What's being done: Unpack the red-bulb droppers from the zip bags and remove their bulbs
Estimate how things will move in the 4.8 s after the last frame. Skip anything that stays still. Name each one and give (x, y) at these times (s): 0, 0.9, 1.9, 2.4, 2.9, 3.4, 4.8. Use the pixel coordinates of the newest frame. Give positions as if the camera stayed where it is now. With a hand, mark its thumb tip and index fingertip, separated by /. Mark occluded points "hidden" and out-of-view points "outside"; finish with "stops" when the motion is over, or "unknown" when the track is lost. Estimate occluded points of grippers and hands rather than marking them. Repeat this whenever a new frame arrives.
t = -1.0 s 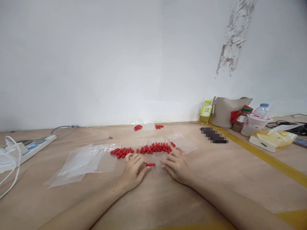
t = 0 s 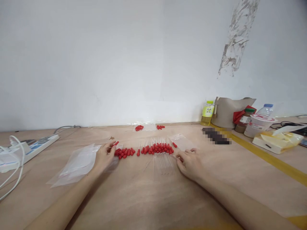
red-bulb glass dropper: (116, 144) (114, 153) hidden hidden hidden hidden hidden
red-bulb glass dropper: (139, 153) (139, 153) (152, 155) (156, 166) (158, 171) (132, 151) hidden
left hand: (117, 146)/(117, 142) (121, 149)/(120, 149) (144, 158)/(146, 157) (152, 168)/(154, 163) (153, 171)/(154, 174) (132, 154)/(136, 153) (151, 152)/(150, 149)
right hand: (179, 158)/(177, 158) (168, 168)/(167, 162) (172, 158)/(173, 143) (166, 167)/(163, 166) (167, 171)/(167, 172) (176, 158)/(174, 162) (168, 167)/(170, 158)

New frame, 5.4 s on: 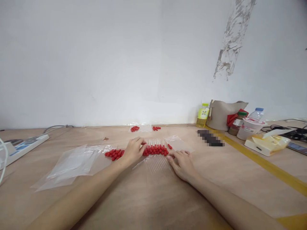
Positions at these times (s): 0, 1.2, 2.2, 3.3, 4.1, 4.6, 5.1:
red-bulb glass dropper: (143, 145) (149, 173) (107, 142) (108, 150) hidden hidden hidden
pile of clear glass tubes: (156, 166) (156, 166) (156, 166) (156, 166) (152, 170) (150, 169) (149, 175)
left hand: (146, 145)/(145, 147) (144, 174)/(144, 176) (106, 146)/(108, 140) (114, 149)/(115, 145) (141, 183)/(140, 162) (140, 178)/(140, 160) (148, 192)/(150, 168)
right hand: (169, 156)/(168, 157) (157, 173)/(156, 175) (176, 159)/(173, 158) (174, 184)/(168, 160) (166, 183)/(164, 166) (162, 167)/(162, 161) (134, 157)/(135, 156)

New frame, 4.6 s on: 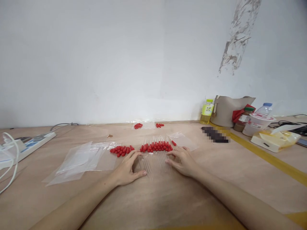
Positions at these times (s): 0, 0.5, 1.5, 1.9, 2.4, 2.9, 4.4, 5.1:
red-bulb glass dropper: hidden hidden hidden hidden (143, 148) (146, 153) (126, 143) (126, 150)
left hand: (145, 173)/(145, 156) (154, 187)/(155, 164) (149, 177)/(151, 159) (146, 166)/(147, 153) (148, 148)/(145, 148) (140, 155)/(140, 154) (124, 145)/(128, 140) (131, 149)/(131, 148)
right hand: (167, 162)/(167, 157) (138, 153)/(139, 152) (161, 166)/(155, 165) (156, 175)/(152, 168) (167, 157)/(165, 155) (165, 159)/(163, 145) (174, 153)/(172, 154) (174, 157)/(173, 158)

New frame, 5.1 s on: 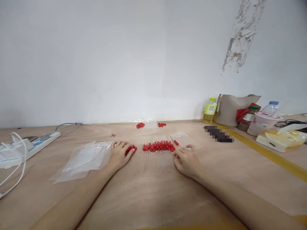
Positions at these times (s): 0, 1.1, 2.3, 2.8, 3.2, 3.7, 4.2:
red-bulb glass dropper: hidden (157, 144) (157, 165) (156, 169) (131, 144) (123, 142) (124, 148)
left hand: (133, 149)/(133, 147) (161, 145)/(161, 144) (154, 165)/(155, 165) (149, 166)/(148, 170) (127, 146)/(132, 142) (124, 143)/(123, 141) (131, 147)/(130, 145)
right hand: (177, 156)/(175, 157) (172, 154)/(171, 156) (166, 165)/(164, 166) (168, 166)/(169, 170) (175, 152)/(172, 153) (167, 162)/(167, 160) (163, 172)/(165, 161)

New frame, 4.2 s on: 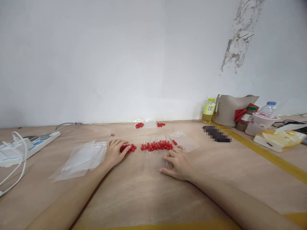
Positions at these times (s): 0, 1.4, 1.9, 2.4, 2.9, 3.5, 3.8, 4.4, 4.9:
red-bulb glass dropper: hidden (147, 143) (155, 159) (156, 164) (122, 137) (118, 140) (116, 146) (115, 148) hidden
left hand: (130, 146)/(129, 144) (145, 143)/(147, 143) (149, 161)/(153, 157) (152, 165)/(153, 166) (124, 139)/(125, 136) (120, 140)/(117, 140) (118, 140)/(118, 143) (114, 139)/(116, 141) (154, 146)/(153, 144)
right hand: (161, 171)/(163, 160) (174, 150)/(172, 147) (165, 161)/(160, 158) (166, 164)/(164, 166) (178, 149)/(181, 155) (175, 157)/(173, 158) (171, 155)/(171, 155) (173, 152)/(172, 152) (178, 149)/(176, 149)

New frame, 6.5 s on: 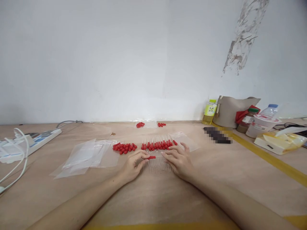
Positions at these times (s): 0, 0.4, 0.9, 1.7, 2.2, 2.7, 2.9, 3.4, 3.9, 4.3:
red-bulb glass dropper: (153, 158) (155, 166) (155, 169) (114, 139) (114, 147) hidden hidden hidden hidden hidden
red-bulb glass dropper: hidden hidden hidden hidden hidden (145, 146) (149, 146) (145, 146) (155, 162) (155, 165)
left hand: (147, 160)/(149, 160) (153, 168)/(153, 166) (150, 168)/(147, 171) (113, 141)/(110, 137) (115, 141)/(115, 142) (146, 147)/(144, 147) (153, 147)/(149, 146) (146, 148)/(145, 148) (150, 163)/(150, 161) (156, 166)/(154, 166)
right hand: (166, 158)/(162, 154) (163, 165)/(161, 166) (165, 167)/(164, 169) (178, 155)/(177, 160) (177, 156)/(174, 158) (177, 151)/(175, 153) (179, 147)/(178, 153) (176, 149)/(175, 142) (165, 162)/(162, 159) (164, 165)/(161, 165)

